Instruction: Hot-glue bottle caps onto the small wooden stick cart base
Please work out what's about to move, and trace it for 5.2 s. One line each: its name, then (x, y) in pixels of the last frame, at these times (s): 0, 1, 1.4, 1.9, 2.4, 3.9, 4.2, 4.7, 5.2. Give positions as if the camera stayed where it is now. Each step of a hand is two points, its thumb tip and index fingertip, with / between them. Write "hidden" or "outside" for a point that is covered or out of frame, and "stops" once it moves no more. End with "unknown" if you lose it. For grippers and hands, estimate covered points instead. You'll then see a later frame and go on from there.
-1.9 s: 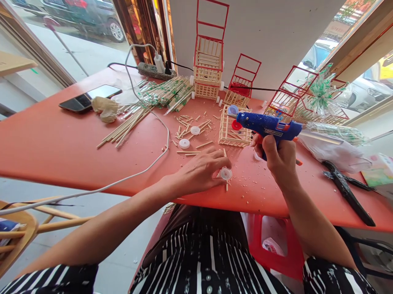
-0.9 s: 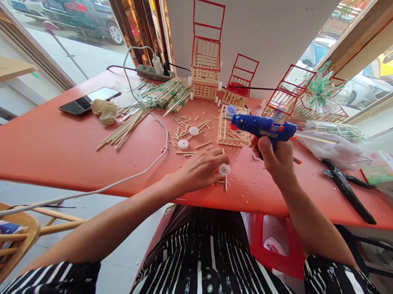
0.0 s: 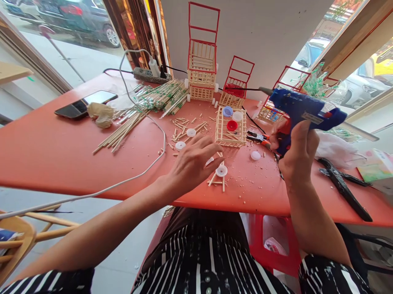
blue hot glue gun: (301, 110) outside (371, 102) (367, 96) (356, 96) outside (391, 128) (293, 146) (292, 149)
left hand: (225, 156)/(222, 158) (258, 157)/(266, 155) (248, 159)/(260, 153) (188, 119)/(193, 116) (161, 116)/(168, 114) (159, 126)/(168, 123) (162, 128)/(169, 125) (164, 129)/(171, 127) (150, 124)/(160, 115)
right hand: (307, 117)/(275, 132) (341, 112)/(296, 129) (330, 112)/(291, 125) (331, 108)/(300, 123) (337, 105)/(301, 119) outside (353, 132)/(344, 135) (297, 153)/(291, 140) (299, 159)/(295, 137)

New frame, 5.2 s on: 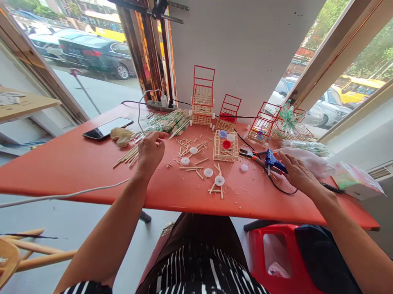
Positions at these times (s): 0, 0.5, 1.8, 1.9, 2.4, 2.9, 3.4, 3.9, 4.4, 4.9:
white bottle cap: (193, 150) (193, 150) (194, 149) (194, 150) (194, 148) (202, 143) (217, 153) (216, 153) (216, 153) (220, 157)
left hand: (160, 143)/(168, 137) (160, 136)/(165, 131) (194, 150)/(191, 144) (194, 151)/(191, 145) (193, 151)/(193, 147) (200, 148)/(202, 142) (217, 158)/(216, 151) (212, 154)/(216, 155) (212, 155)/(216, 155) (219, 160)/(219, 158)
right hand: (282, 171)/(277, 152) (266, 167)/(262, 150) (245, 148)/(242, 142) (245, 148)/(242, 142) (245, 148)/(241, 143) (245, 148)/(241, 143) (243, 150)/(240, 145) (236, 157)/(235, 146) (223, 165)/(223, 155) (225, 162)/(224, 163)

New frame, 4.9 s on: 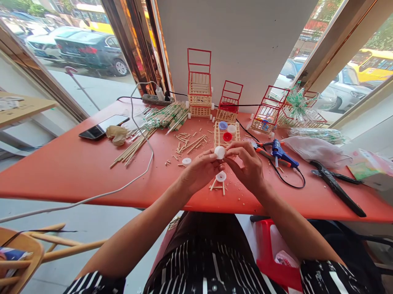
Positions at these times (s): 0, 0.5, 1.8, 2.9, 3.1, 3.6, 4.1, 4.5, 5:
white bottle cap: (220, 152) (207, 147) (210, 148) (210, 149) (218, 153) (225, 154) (258, 134) (256, 143) (249, 147)
left hand: (219, 155)/(219, 153) (206, 149)/(210, 147) (210, 151)/(210, 147) (214, 151)/(210, 146) (224, 159)/(215, 150) (230, 165)/(221, 152) (191, 134)/(192, 141) (181, 147)/(184, 146) (189, 164)/(189, 153)
right hand: (225, 157)/(224, 158) (240, 150)/(240, 153) (217, 172)/(213, 146) (219, 172)/(218, 142) (219, 167)/(220, 138) (223, 161)/(221, 148) (252, 140)/(256, 131) (253, 147)/(249, 142) (249, 149)/(244, 144)

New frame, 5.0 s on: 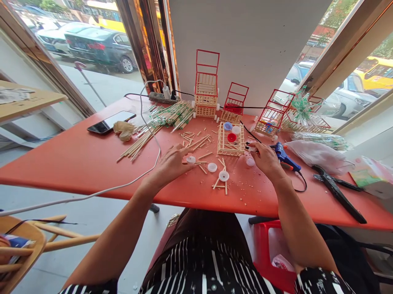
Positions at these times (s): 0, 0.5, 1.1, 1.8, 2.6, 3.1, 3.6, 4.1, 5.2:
white bottle cap: (191, 160) (194, 156) (224, 160) (225, 159) (236, 165) stops
left hand: (193, 163)/(193, 152) (194, 161)/(194, 156) (223, 165)/(222, 156) (227, 164)/(227, 157) (230, 167)/(232, 166) (224, 161)/(230, 165) (224, 159)/(231, 163) (219, 165)/(226, 158) (218, 170)/(232, 167)
right hand: (252, 151)/(247, 146) (253, 145)/(249, 138) (233, 163)/(225, 155) (228, 164)/(224, 153) (234, 158)/(233, 162) (239, 155)/(239, 164) (225, 168)/(224, 155) (226, 166)/(229, 157) (226, 166)/(229, 159)

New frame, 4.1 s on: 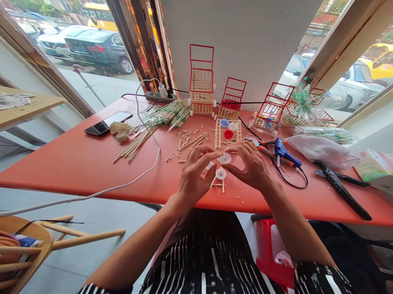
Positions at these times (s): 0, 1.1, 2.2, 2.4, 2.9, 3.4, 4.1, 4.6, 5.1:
white bottle cap: (225, 158) (226, 159) (235, 152) (234, 152) (229, 158) (226, 161) (219, 158) (215, 156) (217, 163)
left hand: (214, 163)/(222, 155) (213, 168)/(227, 164) (201, 163)/(208, 160) (202, 156)/(200, 138) (228, 166)/(220, 128) (223, 168)/(217, 132) (223, 166)/(215, 132) (229, 163)/(223, 138) (224, 169)/(224, 136)
right hand: (222, 163)/(225, 154) (222, 164)/(225, 156) (230, 157)/(234, 148) (228, 159)/(235, 147) (228, 165)/(224, 152) (226, 170)/(218, 155) (240, 154)/(234, 137) (222, 167)/(216, 146) (222, 164)/(213, 153)

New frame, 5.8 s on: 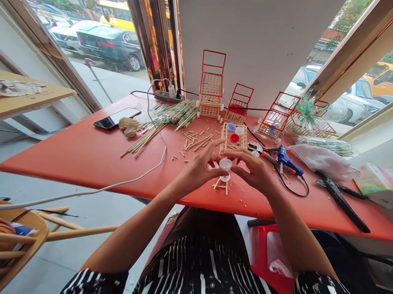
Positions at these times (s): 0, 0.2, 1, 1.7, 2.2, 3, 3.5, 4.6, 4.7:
white bottle cap: (225, 164) (225, 166) (256, 143) (251, 144) (244, 150) (241, 152) (239, 149) (300, 133) (292, 134)
left hand: (230, 172)/(226, 140) (230, 173)/(228, 141) (221, 153)/(212, 157) (232, 153)/(222, 140) (246, 151)/(238, 146) (244, 150)/(236, 149) (236, 152)/(238, 158) (200, 132)/(198, 135) (210, 130)/(206, 134)
right hand: (229, 168)/(221, 155) (226, 171)/(221, 160) (260, 144)/(247, 145) (257, 146)/(246, 142) (249, 151)/(238, 147) (246, 152)/(236, 153) (242, 150)/(237, 149) (305, 133)/(289, 132) (297, 135)/(284, 133)

